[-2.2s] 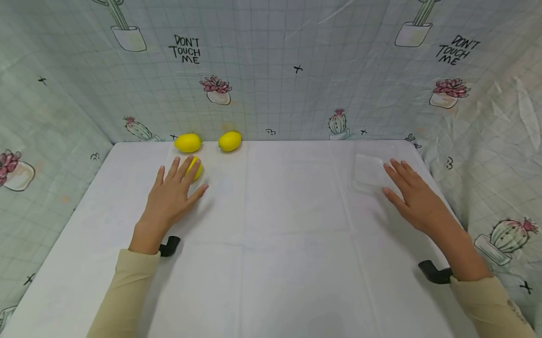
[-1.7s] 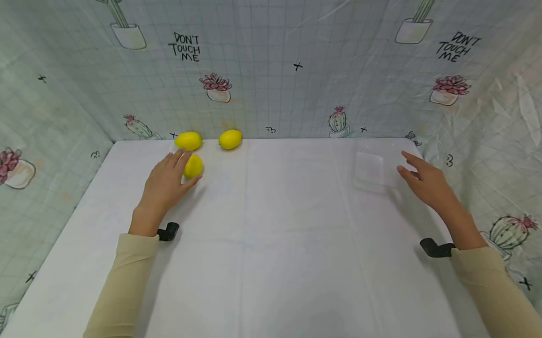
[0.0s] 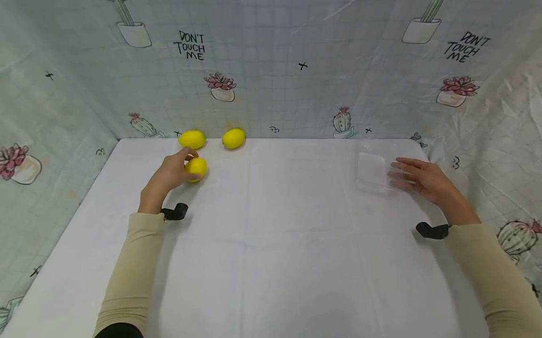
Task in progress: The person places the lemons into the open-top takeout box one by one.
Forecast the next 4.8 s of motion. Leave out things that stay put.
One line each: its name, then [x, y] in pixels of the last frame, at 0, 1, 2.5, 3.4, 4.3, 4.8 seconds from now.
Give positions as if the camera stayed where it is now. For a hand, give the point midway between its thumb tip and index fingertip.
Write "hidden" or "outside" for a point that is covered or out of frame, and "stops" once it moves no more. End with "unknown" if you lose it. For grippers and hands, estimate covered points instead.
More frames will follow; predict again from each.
yellow lemon: [196, 169] [206, 167] [293, 157] [332, 155] [358, 143] [375, 141]
left hand: [196, 167] [208, 166] [298, 156] [337, 155] [363, 145] [379, 144]
right hand: [396, 162] [393, 160] [388, 160] stops

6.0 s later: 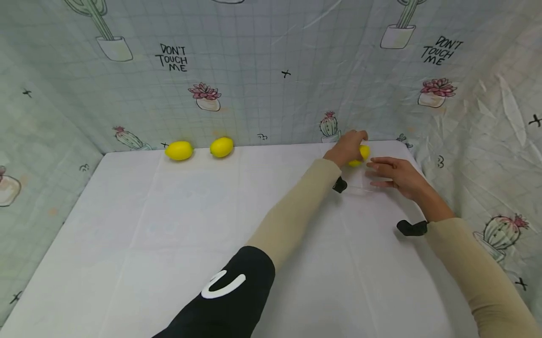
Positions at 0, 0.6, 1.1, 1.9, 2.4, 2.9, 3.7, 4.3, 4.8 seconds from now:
yellow lemon: [222, 147] [222, 147] [222, 147] [222, 147] [222, 147] [225, 149] [225, 154] [227, 152] [236, 155]
left hand: [364, 150] [337, 147] [284, 153] [218, 145] [219, 140] [222, 148] [224, 154] [227, 153] [237, 157]

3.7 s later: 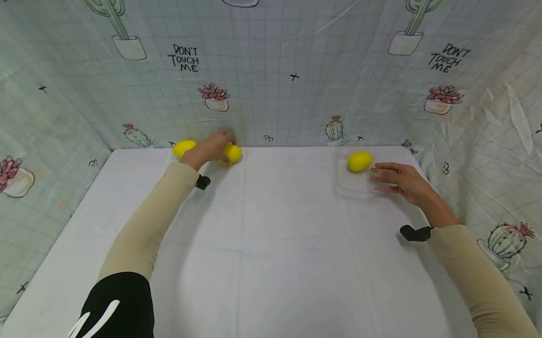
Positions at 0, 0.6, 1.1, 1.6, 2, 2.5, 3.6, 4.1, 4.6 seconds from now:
yellow lemon: [232, 154] [233, 152] [243, 155] [258, 164] [270, 170] [284, 171] [314, 167] [325, 166] [336, 160]
left hand: [231, 154] [234, 153] [244, 157] [259, 166] [271, 172] [285, 173] [317, 168] [327, 167] [340, 162]

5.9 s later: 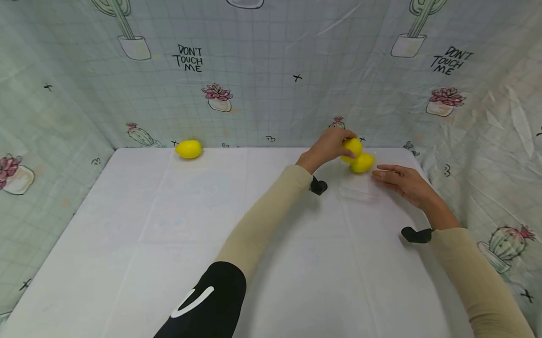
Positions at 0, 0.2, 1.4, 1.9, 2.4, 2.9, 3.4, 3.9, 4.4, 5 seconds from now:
yellow lemon: [351, 149] [351, 150] [351, 158] [350, 171] [351, 175] stops
left hand: [356, 147] [356, 147] [357, 155] [356, 167] [358, 165] [324, 151] [250, 150] [201, 148] [188, 149] [183, 152]

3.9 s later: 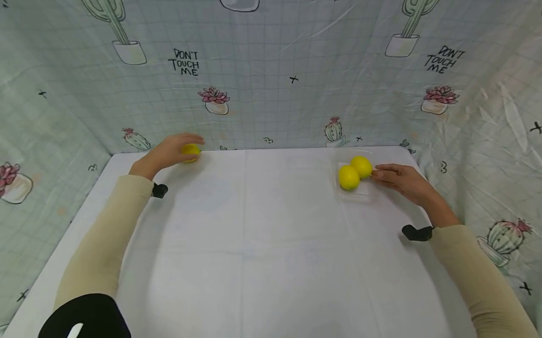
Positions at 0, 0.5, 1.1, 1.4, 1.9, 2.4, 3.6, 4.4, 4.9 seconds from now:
yellow lemon: [189, 153] [187, 153] [190, 158] [189, 160] [188, 163] [195, 153] [235, 151] [276, 160] [302, 158]
left hand: [198, 151] [185, 152] [181, 155] [183, 159] [188, 164] [193, 153] [231, 149] [274, 160] [301, 156]

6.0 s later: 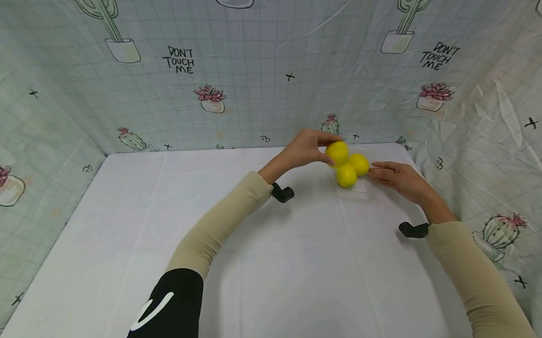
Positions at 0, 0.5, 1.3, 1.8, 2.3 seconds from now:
yellow lemon: [337, 154] [357, 167] [367, 173] [365, 183] [364, 183]
left hand: [339, 152] [359, 165] [370, 169] [371, 177] [370, 177]

